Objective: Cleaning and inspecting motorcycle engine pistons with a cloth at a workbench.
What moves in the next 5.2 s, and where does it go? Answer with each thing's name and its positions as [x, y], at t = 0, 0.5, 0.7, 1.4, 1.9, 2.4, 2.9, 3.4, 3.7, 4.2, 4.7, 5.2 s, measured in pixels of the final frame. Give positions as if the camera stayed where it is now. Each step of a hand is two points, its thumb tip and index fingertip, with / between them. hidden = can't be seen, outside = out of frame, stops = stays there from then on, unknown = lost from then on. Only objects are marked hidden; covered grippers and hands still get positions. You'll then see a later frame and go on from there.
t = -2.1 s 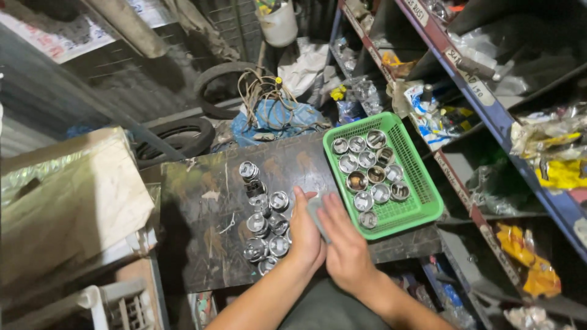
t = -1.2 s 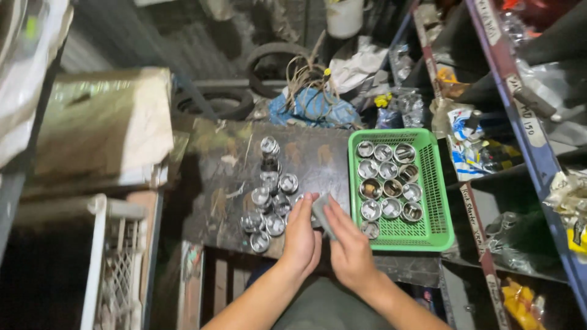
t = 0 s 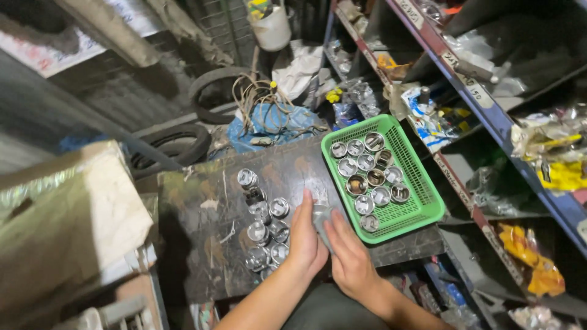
grey cloth: [322, 225] [351, 256] [355, 249] [304, 222] [327, 223] [391, 222] [357, 220] [328, 219] [312, 219] [301, 213] [324, 201] [329, 217]
silver metal piston: [319, 212] [338, 234] [335, 242] [322, 223] [313, 210] [372, 212] [385, 213] [379, 214] stops
silver metal piston: [292, 220] [292, 220] [292, 220] [292, 220] [292, 220] [292, 220] [292, 220] [292, 220] [292, 220] [296, 212] [319, 217] [306, 209]
left hand: [303, 196]/[317, 205] [324, 232]/[338, 229] [327, 242]/[343, 236] [287, 208]/[306, 203] [301, 199]/[312, 199] [367, 204]/[367, 202] [377, 218]/[378, 214] [383, 224]/[376, 214] [310, 236]/[303, 228] [297, 226]/[294, 201] [311, 194]/[317, 195] [322, 201]/[305, 200]
right hand: [334, 249]/[325, 222] [368, 271]/[353, 246] [373, 266]/[355, 243] [322, 242]/[307, 214] [323, 241]/[325, 212] [381, 217]/[384, 215] [393, 206]/[391, 208] [380, 208]/[376, 206] [309, 220]/[308, 220] [299, 211]/[303, 213] [325, 222]/[318, 202] [334, 226]/[323, 204]

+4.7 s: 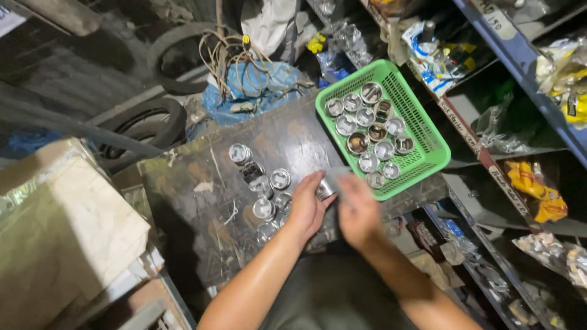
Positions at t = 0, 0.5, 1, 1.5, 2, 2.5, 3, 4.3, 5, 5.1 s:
grey cloth: [338, 176] [345, 191] [363, 202] [347, 204] [313, 199] [308, 194] [321, 182] [316, 206] [339, 197] [339, 196]
silver metal piston: [325, 187] [312, 183] [338, 202] [321, 194] [313, 188] [305, 182] [307, 182] [301, 184] [321, 191] [324, 191]
left hand: [321, 170]/[325, 168] [336, 176]/[314, 176] [343, 205]/[346, 195] [324, 186]/[312, 188] [292, 175]/[295, 178] [274, 174]/[302, 170] [269, 182]/[303, 175] [290, 178]/[307, 181] [304, 169]/[317, 181] [314, 156]/[317, 167]
right hand: [343, 198]/[333, 179] [352, 199]/[336, 178] [384, 220]/[364, 199] [363, 213]/[340, 198] [330, 213]/[309, 195] [322, 212]/[306, 188] [336, 202]/[317, 180] [335, 215]/[312, 204] [340, 215]/[335, 190] [341, 218]/[337, 191]

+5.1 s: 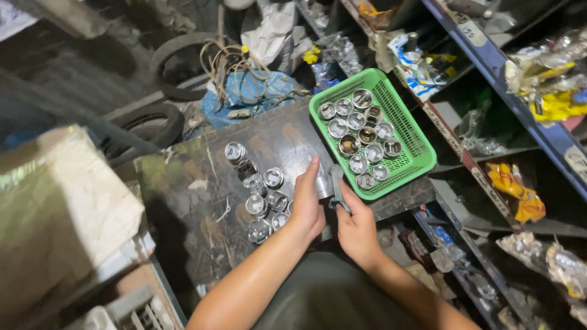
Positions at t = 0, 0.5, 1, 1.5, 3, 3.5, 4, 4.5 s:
grey cloth: [338, 187] [343, 194] [341, 209] [338, 192] [336, 187] [357, 211] [359, 192] [342, 190]
silver metal piston: [324, 187] [329, 195] [334, 219] [331, 214] [322, 191] [330, 204] [340, 200] [325, 192]
left hand: [315, 147]/[318, 160] [318, 173]/[322, 180] [318, 204]/[323, 206] [315, 196]/[320, 200] [303, 163]/[314, 176] [302, 191]/[320, 193] [324, 180]/[331, 189] [318, 178]/[317, 176]
right hand: [339, 209]/[336, 182] [350, 202]/[332, 183] [359, 216]/[337, 206] [345, 202]/[335, 190] [339, 196]/[325, 178] [365, 219]/[348, 204] [365, 199]/[351, 184] [346, 197]/[332, 179]

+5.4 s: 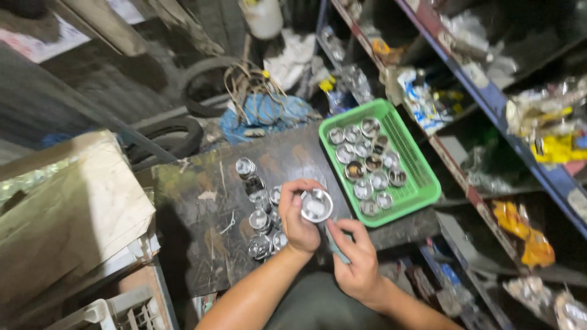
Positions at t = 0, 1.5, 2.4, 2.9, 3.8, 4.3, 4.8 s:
grey cloth: [337, 244] [345, 228] [332, 212] [327, 218] [360, 237] [359, 230] [334, 208]
silver metal piston: [316, 205] [336, 229] [325, 222] [322, 214] [344, 233] [343, 231] [320, 217]
left hand: [298, 202]/[310, 190] [328, 215]/[318, 212] [319, 211]/[320, 208] [311, 202]/[316, 199] [334, 229]/[332, 221] [327, 215]/[333, 213] [300, 193]/[312, 198]
right hand: [336, 252]/[326, 224] [346, 241]/[339, 229] [336, 221]/[331, 204] [340, 232]/[325, 211] [373, 244]/[355, 237] [374, 236]/[357, 226] [344, 224]/[332, 204]

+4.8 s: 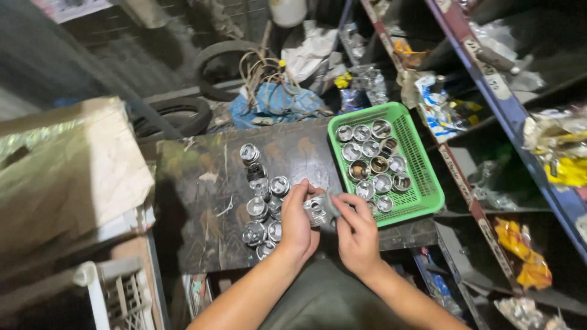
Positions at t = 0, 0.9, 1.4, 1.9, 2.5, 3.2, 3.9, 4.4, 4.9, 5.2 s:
grey cloth: [333, 204] [333, 206] [346, 219] [350, 222] [323, 224] [312, 222] [350, 228] [345, 239] [316, 207] [316, 194]
silver metal piston: [318, 211] [313, 210] [334, 224] [340, 232] [320, 219] [308, 221] [337, 235] [332, 231] [311, 205] [307, 204]
left hand: [301, 185]/[313, 191] [288, 182]/[310, 194] [324, 211]/[326, 207] [329, 222]/[335, 219] [314, 206]/[321, 204] [311, 203]/[315, 204] [325, 222]/[333, 221] [319, 224]/[327, 222] [295, 181]/[305, 196] [296, 183]/[303, 187]
right hand: [340, 220]/[331, 199] [338, 226]/[330, 203] [356, 235]/[341, 218] [364, 236]/[347, 220] [339, 241]/[321, 225] [324, 234]/[307, 222] [361, 238]/[347, 221] [360, 253]/[340, 242] [330, 216]/[309, 208] [324, 214]/[313, 191]

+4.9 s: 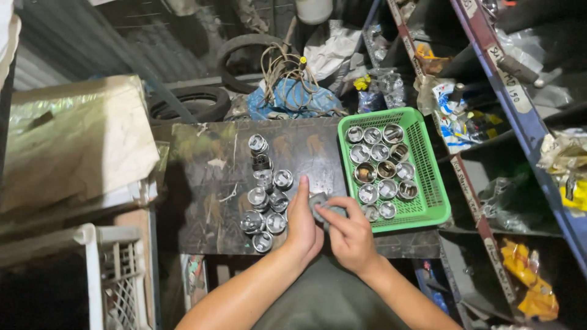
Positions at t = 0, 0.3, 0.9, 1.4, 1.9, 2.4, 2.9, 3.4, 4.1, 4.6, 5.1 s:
grey cloth: [321, 207] [322, 194] [340, 198] [347, 205] [351, 209] [340, 194] [331, 202] [347, 210] [362, 242] [348, 240] [317, 249]
silver metal piston: [316, 204] [312, 203] [327, 201] [336, 211] [335, 216] [323, 198] [332, 193] [337, 202] [345, 235] [332, 213] [306, 217]
left hand: [303, 179]/[311, 195] [304, 181]/[310, 186] [322, 180]/[322, 185] [313, 191]/[327, 201] [305, 200]/[326, 205] [309, 180]/[326, 178] [321, 183]/[332, 181] [326, 190]/[337, 184] [330, 220]/[344, 218] [339, 218]/[338, 203] [316, 222]/[324, 202]
right hand: [334, 218]/[314, 207] [328, 215]/[319, 191] [339, 211]/[337, 189] [354, 217]/[342, 198] [358, 221]/[346, 205] [343, 209]/[336, 186] [330, 218]/[324, 195] [352, 226]/[343, 204] [366, 253]/[348, 242] [353, 241]/[337, 229] [314, 242]/[306, 236]

